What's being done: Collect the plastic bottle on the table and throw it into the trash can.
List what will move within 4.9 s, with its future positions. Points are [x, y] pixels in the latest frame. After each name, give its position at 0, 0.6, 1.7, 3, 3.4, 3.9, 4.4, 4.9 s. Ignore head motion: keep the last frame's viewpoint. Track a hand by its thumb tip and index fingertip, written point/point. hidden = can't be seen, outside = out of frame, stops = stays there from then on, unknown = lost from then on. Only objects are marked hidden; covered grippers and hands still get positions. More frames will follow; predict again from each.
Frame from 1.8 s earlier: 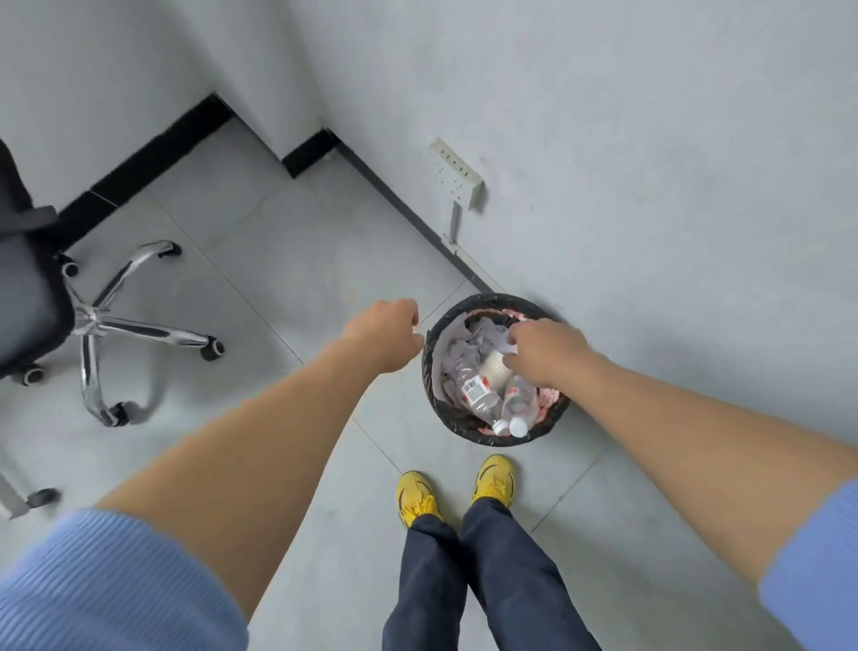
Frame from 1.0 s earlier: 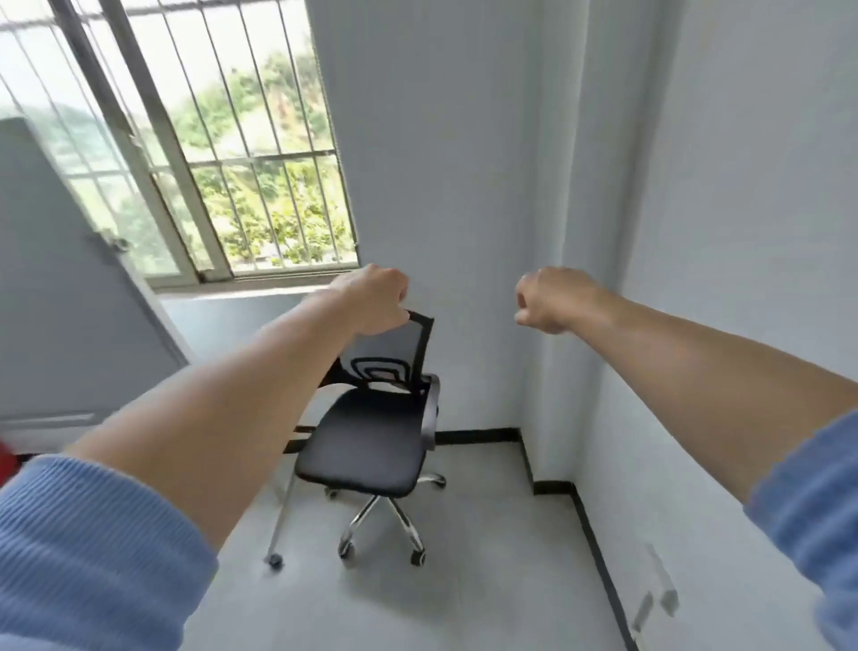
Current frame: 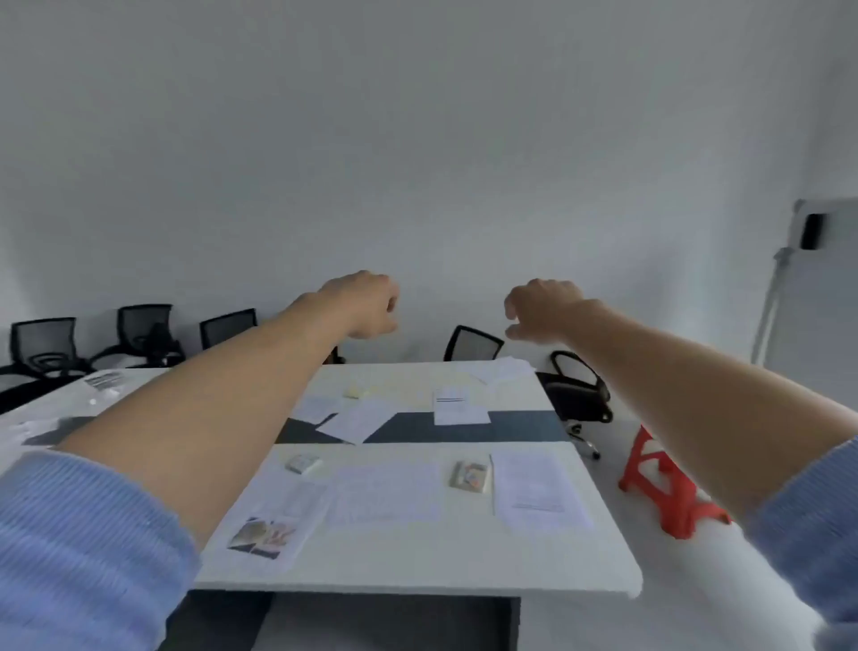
clear plastic bottle with red label: hidden [113, 466] [113, 466] [123, 453] [121, 453] [162, 390] [243, 355] [341, 425]
clear plastic bottle with red label: hidden [188, 411] [188, 411] [194, 409] [208, 413] [235, 372] [302, 351] [384, 470]
left hand: [393, 320]/[388, 310] [172, 353]/[167, 348] [1, 399]/outside [125, 441]/[124, 439] [125, 439]/[133, 430] [158, 380]/[170, 379] [232, 345]/[253, 343] [304, 416]/[354, 409]
right hand: [511, 326]/[514, 315] [259, 327]/[259, 324] [85, 370]/[93, 366] [167, 411]/[181, 410] [186, 426]/[191, 420] [212, 390]/[217, 378] [266, 371]/[279, 355] [324, 490]/[358, 456]

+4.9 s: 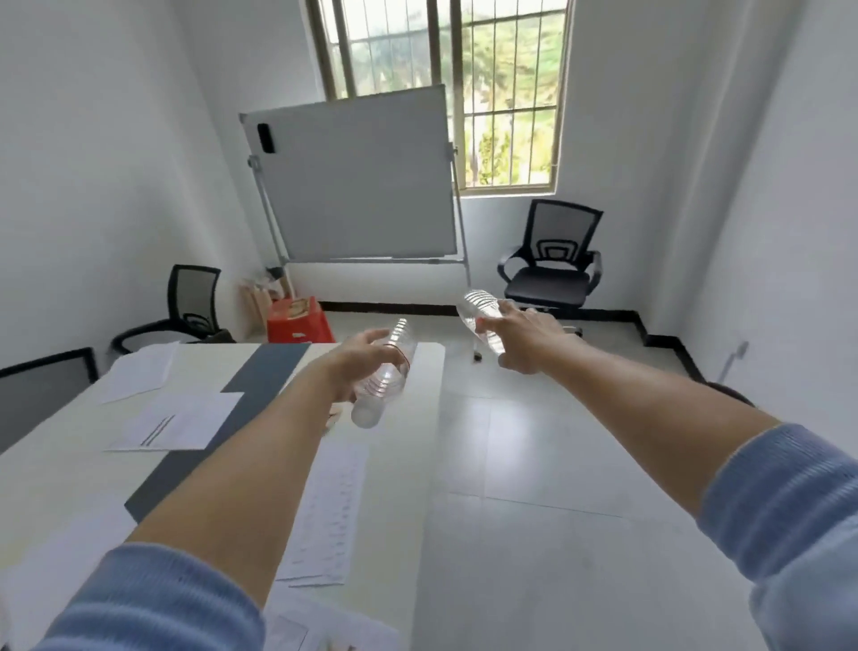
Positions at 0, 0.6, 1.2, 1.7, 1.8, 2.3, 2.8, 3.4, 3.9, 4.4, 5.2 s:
clear plastic bottle with red label: [383, 373] [576, 285] [673, 262] [715, 300] [716, 312] [703, 375] [702, 402] [695, 399] [695, 399] hidden hidden
clear plastic bottle with red label: [484, 319] [672, 265] [748, 267] [778, 313] [777, 322] [740, 380] [723, 398] [715, 396] [715, 396] hidden hidden
left hand: [410, 365]/[398, 332] [597, 272]/[593, 267] [692, 245]/[686, 248] [733, 281]/[729, 287] [735, 292]/[729, 297] [721, 356]/[708, 360] [709, 380]/[702, 384] [702, 313]/[705, 316] [676, 239]/[677, 241] [569, 208]/[563, 210] [381, 279]/[365, 285]
right hand: [504, 357]/[475, 326] [682, 285]/[665, 266] [752, 277]/[745, 267] [777, 315]/[773, 312] [777, 322]/[772, 320] [735, 378]/[747, 382] [722, 399]/[732, 405] [734, 329]/[735, 335] [715, 254]/[711, 258] [594, 205]/[585, 205] [370, 253]/[351, 257]

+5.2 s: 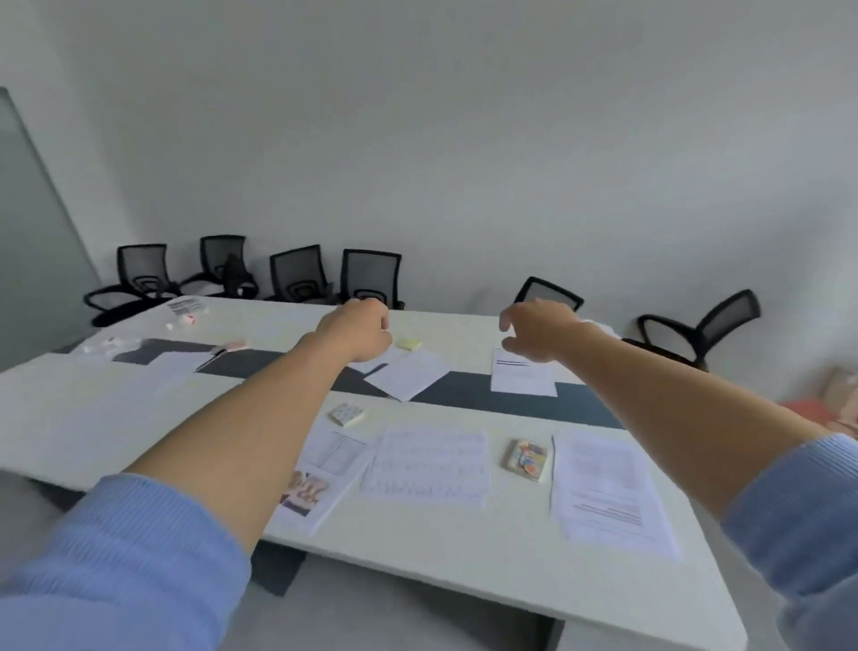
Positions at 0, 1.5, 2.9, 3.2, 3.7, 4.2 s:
left hand: [385, 332]/[386, 327] outside outside outside outside [70, 266]/[75, 268]
right hand: [510, 336]/[505, 327] outside outside outside [1, 272]/[15, 273] [67, 288]/[75, 290]

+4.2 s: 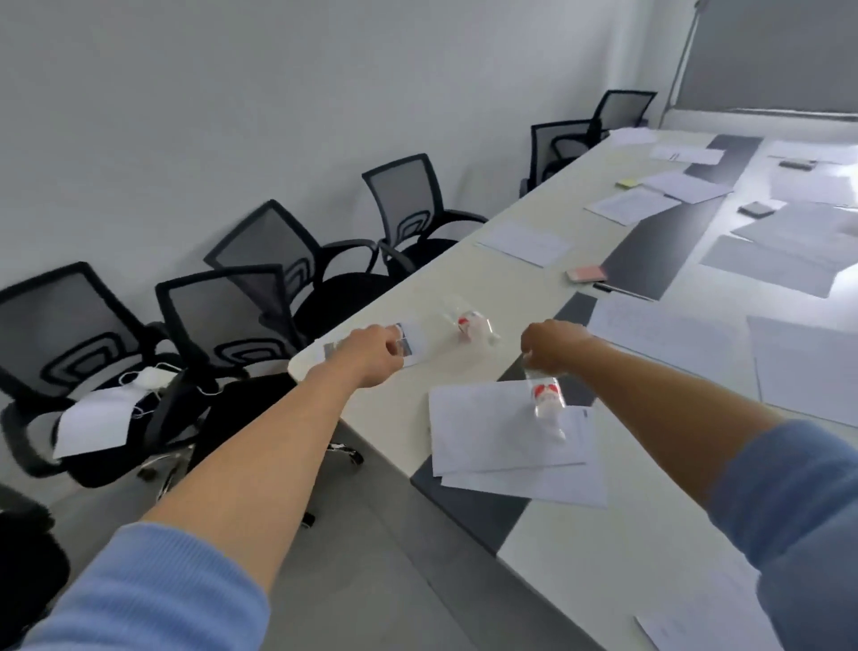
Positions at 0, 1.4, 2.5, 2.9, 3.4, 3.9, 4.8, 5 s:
clear plastic bottle with red label: [469, 323] [465, 315] [448, 304] [494, 308] [540, 411] [736, 484] hidden hidden
clear plastic bottle with red label: [546, 396] [551, 402] [514, 333] [558, 347] [713, 561] outside hidden hidden
left hand: [398, 358]/[395, 360] [500, 319]/[485, 336] [463, 310]/[466, 300] [508, 308]/[506, 302] [597, 417]/[600, 400] outside unknown
right hand: [524, 362]/[529, 352] [539, 424]/[573, 412] [499, 351]/[536, 338] [536, 363]/[578, 359] [653, 577]/[761, 617] outside unknown

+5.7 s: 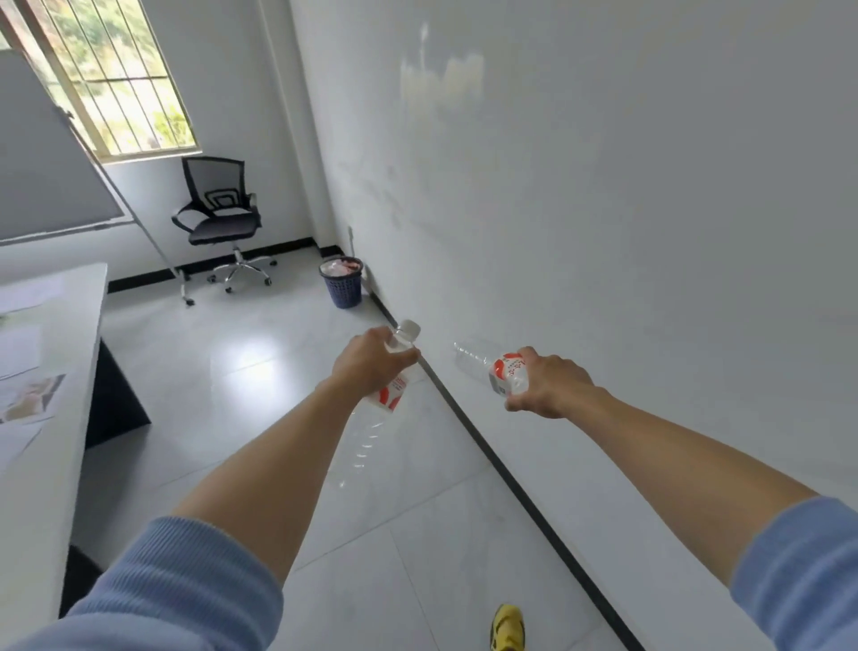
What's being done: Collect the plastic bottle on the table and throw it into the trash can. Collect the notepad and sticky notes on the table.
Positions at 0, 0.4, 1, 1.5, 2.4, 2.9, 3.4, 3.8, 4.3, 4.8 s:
clear plastic bottle with red label: [379, 403] [330, 300] [278, 228] [297, 205] [322, 219] [336, 259] [342, 264] [337, 262] [337, 262] hidden
clear plastic bottle with red label: [492, 368] [405, 259] [337, 200] [339, 186] [338, 208] [345, 258] [347, 262] [343, 260] [343, 260] hidden
left hand: [418, 349]/[397, 345] [353, 241]/[340, 246] [288, 176]/[284, 182] [301, 169]/[294, 170] [308, 199]/[306, 199] [327, 243]/[324, 243] [329, 248]/[330, 251] [313, 221]/[315, 223] [253, 184]/[255, 186] [158, 169]/[157, 172]
right hand: [503, 407]/[521, 358] [415, 278]/[423, 253] [343, 209]/[351, 197] [342, 190]/[350, 185] [335, 204]/[346, 210] [343, 252]/[349, 262] [346, 258]/[350, 265] [332, 232]/[333, 236] [280, 189]/[281, 193] [186, 167]/[182, 170]

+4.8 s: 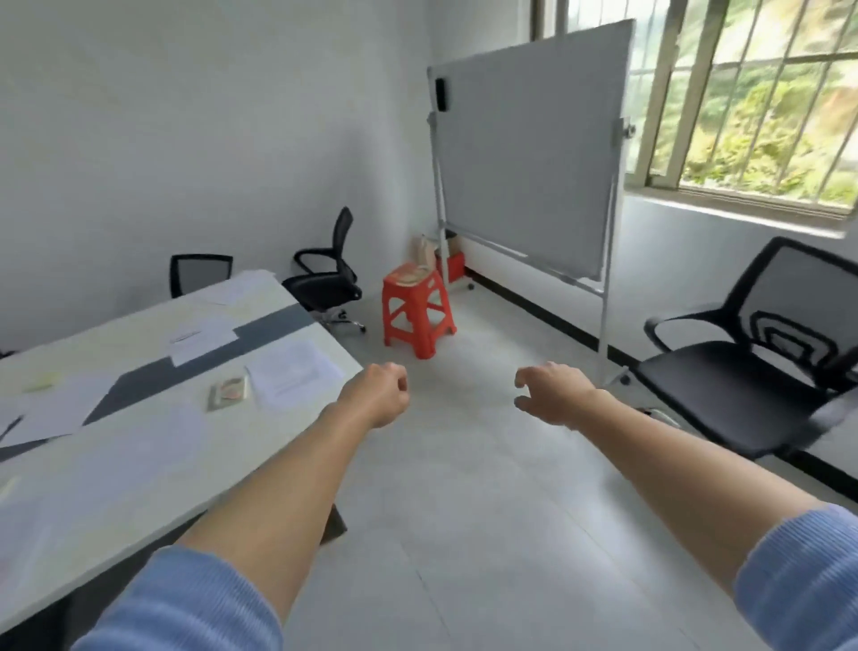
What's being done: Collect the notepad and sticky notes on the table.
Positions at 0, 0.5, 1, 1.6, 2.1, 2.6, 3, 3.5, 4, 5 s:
colorful cartoon spiral notepad: [229, 392] [229, 392] [229, 392] [229, 392] [230, 391] [228, 390] [169, 377] outside outside outside
left hand: [401, 390]/[404, 389] [222, 363]/[224, 366] [186, 396]/[186, 400] [210, 386]/[214, 387] [206, 410]/[217, 401] [202, 408]/[214, 404] [127, 416]/[137, 417] outside outside outside
right hand: [518, 397]/[520, 386] [324, 327]/[327, 318] [275, 342]/[278, 336] [264, 357]/[275, 355] [233, 389]/[234, 375] [223, 382]/[239, 373] [161, 364]/[170, 364] outside outside outside

